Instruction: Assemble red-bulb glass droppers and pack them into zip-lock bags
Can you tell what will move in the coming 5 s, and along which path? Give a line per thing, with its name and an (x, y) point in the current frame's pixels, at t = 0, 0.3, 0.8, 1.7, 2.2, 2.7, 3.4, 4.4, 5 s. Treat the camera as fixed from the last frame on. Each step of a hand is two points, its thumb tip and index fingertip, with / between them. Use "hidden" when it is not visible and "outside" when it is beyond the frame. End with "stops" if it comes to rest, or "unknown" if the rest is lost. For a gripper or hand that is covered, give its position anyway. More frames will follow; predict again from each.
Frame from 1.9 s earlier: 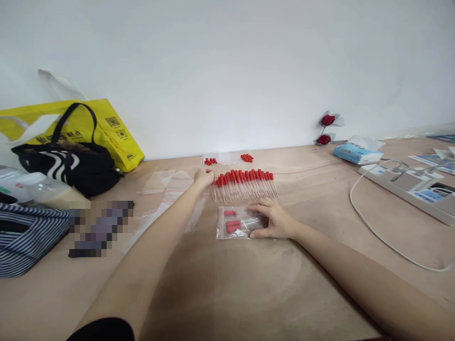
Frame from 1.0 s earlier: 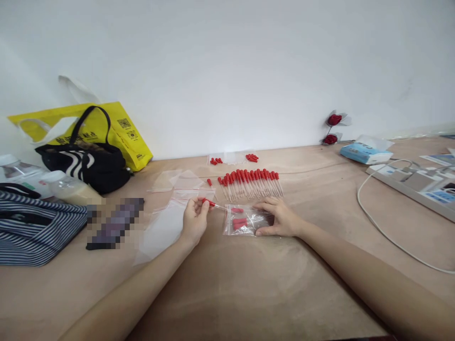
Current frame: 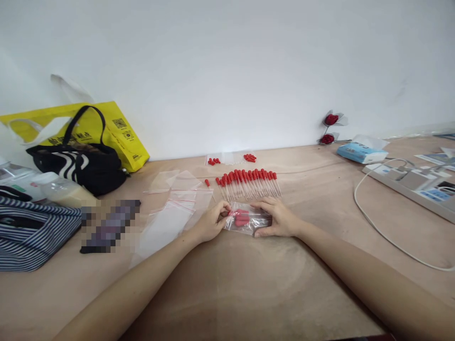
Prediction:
red-bulb glass dropper: (211, 189) (211, 189) (211, 189) (211, 189) (211, 189) (211, 189) (209, 182) (221, 220) (225, 225)
left hand: (230, 216)/(231, 214) (226, 217)/(221, 216) (221, 213)/(218, 215) (225, 214)/(226, 215) (223, 212)/(224, 211) (220, 205)/(219, 206) (201, 173)/(200, 170) (211, 219)/(207, 217) (217, 229)/(222, 224)
right hand: (256, 238)/(250, 206) (264, 234)/(257, 204) stops

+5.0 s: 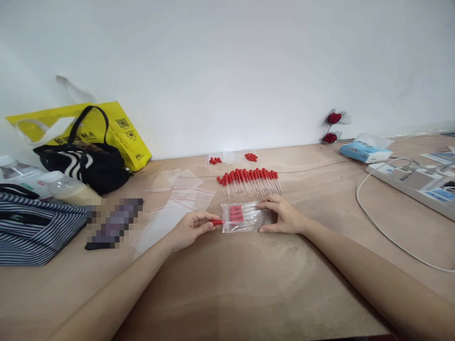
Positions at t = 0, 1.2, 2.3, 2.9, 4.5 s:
red-bulb glass dropper: (225, 224) (245, 229) hidden hidden hidden
left hand: (217, 228)/(222, 223) (231, 240)/(230, 235) (235, 240)/(233, 241) (229, 233)/(228, 234) (188, 207)/(189, 210)
right hand: (262, 233)/(255, 209) (266, 237)/(257, 208) (264, 235)/(256, 209) (258, 223)/(253, 205) unknown

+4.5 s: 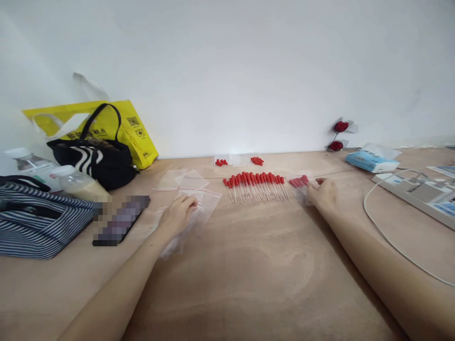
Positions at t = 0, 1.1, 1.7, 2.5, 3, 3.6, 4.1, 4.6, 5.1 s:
clear zip-lock bag: (179, 220) (255, 222) (259, 221) (263, 221) (261, 221) (260, 222) (258, 219) stops
red-bulb glass dropper: hidden hidden hidden hidden hidden (229, 190) (229, 190) (229, 189) (220, 197)
left hand: (196, 206)/(197, 210) (242, 218)/(238, 210) (247, 220)/(241, 213) (252, 220)/(240, 207) (244, 218)/(240, 211) (245, 225)/(250, 212) (238, 206)/(236, 205) (234, 173)/(231, 172) (213, 182)/(210, 181)

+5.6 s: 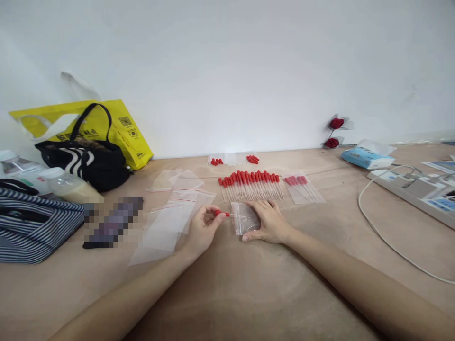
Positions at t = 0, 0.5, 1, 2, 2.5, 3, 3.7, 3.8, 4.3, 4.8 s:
red-bulb glass dropper: (230, 215) (247, 227) (249, 221) stops
red-bulb glass dropper: hidden hidden (222, 189) (212, 202) (205, 210) (235, 220) (248, 216) stops
red-bulb glass dropper: hidden hidden hidden hidden hidden (227, 189) (227, 189) (227, 186) (220, 177) (210, 207)
left hand: (225, 215)/(219, 212) (233, 226)/(238, 216) (241, 231)/(239, 230) unknown
right hand: (242, 241)/(244, 204) (249, 251)/(242, 205) (255, 244)/(247, 206) stops

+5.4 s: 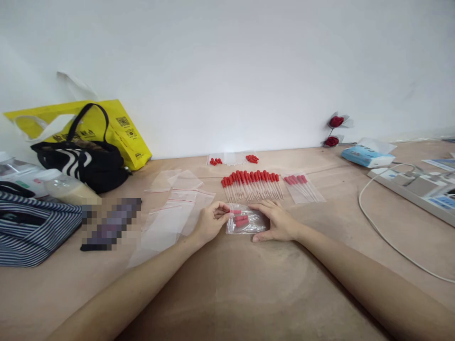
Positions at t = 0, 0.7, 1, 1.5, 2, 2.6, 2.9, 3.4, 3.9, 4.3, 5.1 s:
red-bulb glass dropper: (226, 190) (226, 190) (223, 189) (205, 205) (226, 206) (245, 210) stops
red-bulb glass dropper: hidden hidden hidden (228, 189) (228, 189) (228, 189) (228, 189) (227, 189) (203, 206) (207, 213) (214, 219)
left hand: (233, 215)/(229, 212) (224, 180)/(222, 179) (222, 171)/(221, 171) (196, 194)/(192, 197) (216, 200)/(211, 200) (232, 210)/(233, 204) (232, 208)/(231, 201) (227, 176)/(225, 176) (193, 190)/(189, 190) (197, 202)/(191, 202) (206, 209)/(201, 208)

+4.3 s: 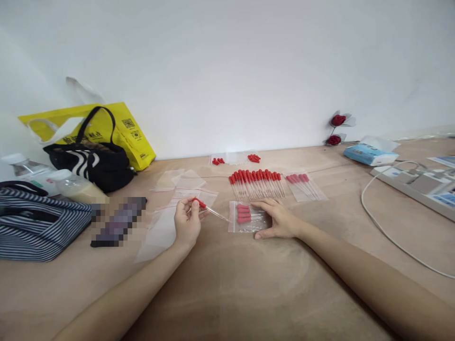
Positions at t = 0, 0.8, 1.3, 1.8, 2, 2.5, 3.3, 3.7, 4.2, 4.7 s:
clear zip-lock bag: (250, 217) (251, 218) (252, 218) (253, 218) (253, 219) (255, 220) (253, 219) (253, 219) (252, 225) (307, 181)
red-bulb glass dropper: (210, 210) (218, 216) (221, 218) (239, 224) (244, 226) (256, 228) hidden hidden hidden hidden
left hand: (201, 200)/(195, 200) (210, 206)/(205, 205) (212, 212)/(205, 212) (233, 229)/(228, 225) (235, 226)/(232, 218) (240, 230)/(237, 220) (240, 230)/(236, 220) (237, 216)/(232, 206) (238, 217)/(240, 204) (190, 212)/(175, 202)
right hand: (257, 241)/(249, 206) (257, 241)/(250, 206) (257, 240)/(250, 206) (256, 240)/(251, 206) (256, 240)/(250, 205) (265, 238)/(254, 204) (267, 225)/(259, 205) (265, 228)/(257, 205) (254, 233)/(245, 217) (305, 181)/(307, 184)

